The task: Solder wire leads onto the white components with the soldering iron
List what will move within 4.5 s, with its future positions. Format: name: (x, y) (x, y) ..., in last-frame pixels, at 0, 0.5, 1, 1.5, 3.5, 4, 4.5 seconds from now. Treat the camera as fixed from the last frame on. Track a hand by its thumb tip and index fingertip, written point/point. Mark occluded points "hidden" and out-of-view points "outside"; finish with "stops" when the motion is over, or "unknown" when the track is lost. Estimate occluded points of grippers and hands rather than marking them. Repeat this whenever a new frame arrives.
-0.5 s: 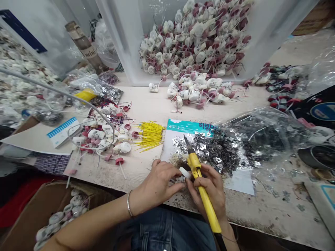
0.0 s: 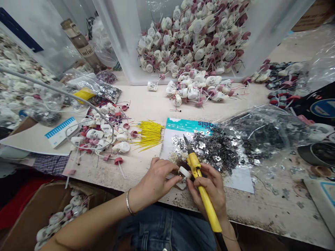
yellow soldering iron: (202, 188) (201, 188) (205, 186) (201, 183) hidden hidden (223, 209)
left hand: (181, 178)/(179, 174) (179, 176)/(178, 179) (167, 164)/(170, 164) (162, 193)/(160, 201) (177, 175)/(177, 181) (178, 175)/(178, 181) (181, 180)/(179, 174)
right hand: (191, 179)/(194, 186) (191, 180)/(193, 185) (192, 179)/(197, 186) (191, 175)/(194, 179) unknown

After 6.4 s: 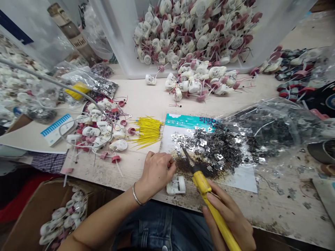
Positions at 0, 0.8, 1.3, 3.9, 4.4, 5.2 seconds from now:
yellow soldering iron: (210, 204) (212, 205) (207, 213) (231, 219) (229, 215) (225, 209)
white component with pink cap: (176, 185) (176, 185) (176, 185) (176, 185) (176, 185) (184, 184)
left hand: (172, 163)/(171, 168) (175, 165)/(173, 169) (174, 165)/(173, 171) (191, 164)/(188, 170) (191, 164)/(188, 171) (209, 188)/(210, 191)
right hand: (211, 208)/(212, 197) (210, 208)/(212, 192) (214, 224)/(204, 212) (235, 231)/(233, 222) unknown

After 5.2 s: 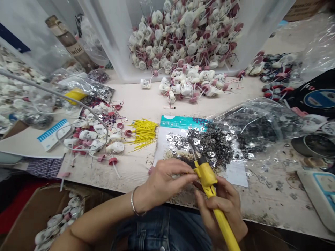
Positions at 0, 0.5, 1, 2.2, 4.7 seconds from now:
yellow soldering iron: (215, 201) (205, 188) (196, 181) (206, 218) (212, 183)
white component with pink cap: (179, 183) (182, 181) (178, 169) (178, 175) hidden
left hand: (199, 182)/(200, 185) (152, 171)/(153, 168) (162, 182)/(167, 182) (167, 180)/(171, 181) (131, 177)/(131, 172)
right hand: (199, 191)/(204, 206) (189, 178)/(196, 187) (184, 168)/(188, 174) (211, 230)/(211, 219) (203, 176)/(202, 171)

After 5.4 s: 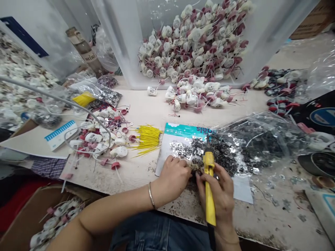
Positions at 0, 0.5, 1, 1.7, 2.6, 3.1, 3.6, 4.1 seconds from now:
yellow soldering iron: (210, 185) (213, 191) (218, 198) (219, 200) (222, 200) (204, 203) (196, 197) (209, 211)
white component with pink cap: (177, 105) (175, 100) (175, 108) (165, 104) (191, 176) (182, 189) (183, 182) (184, 188)
left hand: (189, 173)/(185, 176) (181, 104)/(175, 95) (170, 110)/(170, 111) (159, 118)/(164, 115) (191, 194)/(189, 169) (153, 191)/(159, 186) (154, 198)/(157, 201) (176, 194)/(180, 198)

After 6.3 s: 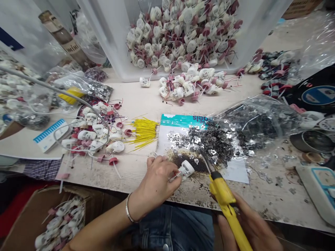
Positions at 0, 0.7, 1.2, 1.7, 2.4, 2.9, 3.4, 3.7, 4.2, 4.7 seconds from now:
yellow soldering iron: hidden (217, 203) (212, 201) (217, 201) (214, 205) (211, 204) (202, 194) (208, 192) (221, 200) (223, 206)
white component with pink cap: (186, 169) (180, 178) (180, 178) (180, 178) (180, 178) (180, 178) (183, 182) (187, 188) (190, 190) (190, 190)
yellow wire lead: hidden hidden hidden hidden hidden hidden hidden hidden (167, 146) (189, 158)
left hand: (180, 177)/(179, 176) (177, 161)/(177, 165) (177, 157)/(176, 163) (177, 157)/(177, 163) (177, 159)/(177, 165) (177, 159)/(177, 165) (178, 162)/(176, 169) (150, 138)/(151, 136) (165, 148)/(167, 149) (187, 159)/(185, 161)

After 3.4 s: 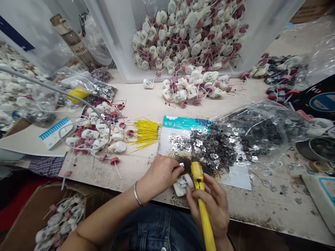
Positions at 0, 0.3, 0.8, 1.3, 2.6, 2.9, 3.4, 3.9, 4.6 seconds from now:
yellow soldering iron: (202, 199) (208, 197) (221, 206) (223, 212) (222, 204) (224, 204) (215, 195) (211, 190) (199, 193)
white component with pink cap: (183, 185) (187, 192) (190, 194) (190, 194) (190, 194) (190, 194) (190, 185) (188, 179) (182, 180)
yellow wire lead: hidden hidden (168, 148) (190, 161) (187, 162) (202, 177) hidden hidden hidden
left hand: (179, 165)/(177, 171) (151, 139)/(153, 138) (166, 150)/(168, 151) (188, 161)/(185, 164) (180, 165)/(181, 170) (204, 180)/(207, 179) (171, 192)/(178, 190) (170, 203)/(182, 202) (178, 183)/(180, 184)
right hand: (190, 188)/(191, 192) (196, 191)/(199, 196) (215, 206)/(225, 200) (224, 223)/(225, 209) (214, 204)/(212, 207) (207, 193)/(215, 216) (198, 185)/(206, 198) (196, 179)/(203, 189) (182, 188)/(190, 194)

